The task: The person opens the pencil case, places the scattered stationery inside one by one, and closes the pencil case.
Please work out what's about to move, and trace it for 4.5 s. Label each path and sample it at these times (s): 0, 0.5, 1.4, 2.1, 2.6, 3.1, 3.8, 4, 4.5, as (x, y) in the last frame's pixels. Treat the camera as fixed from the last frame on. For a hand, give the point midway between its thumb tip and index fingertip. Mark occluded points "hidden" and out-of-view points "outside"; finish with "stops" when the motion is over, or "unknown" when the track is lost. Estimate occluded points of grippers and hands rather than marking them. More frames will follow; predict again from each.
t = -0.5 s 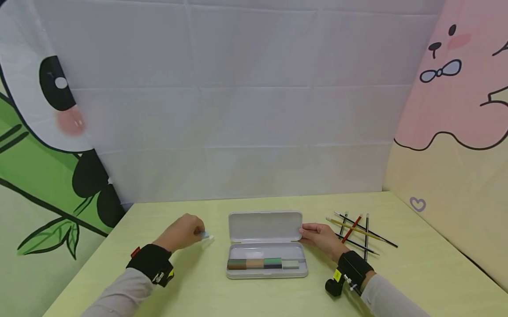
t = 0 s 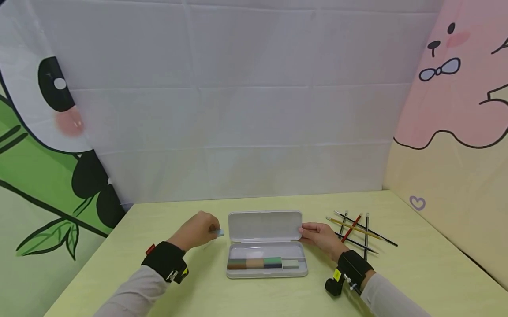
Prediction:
light blue eraser: (218, 232) (226, 231) (247, 232) (274, 237) (290, 245) (295, 255) (293, 260) stops
left hand: (212, 233) (218, 234) (239, 234) (267, 238) (283, 245) (288, 254) (286, 259) (286, 259) (278, 253)

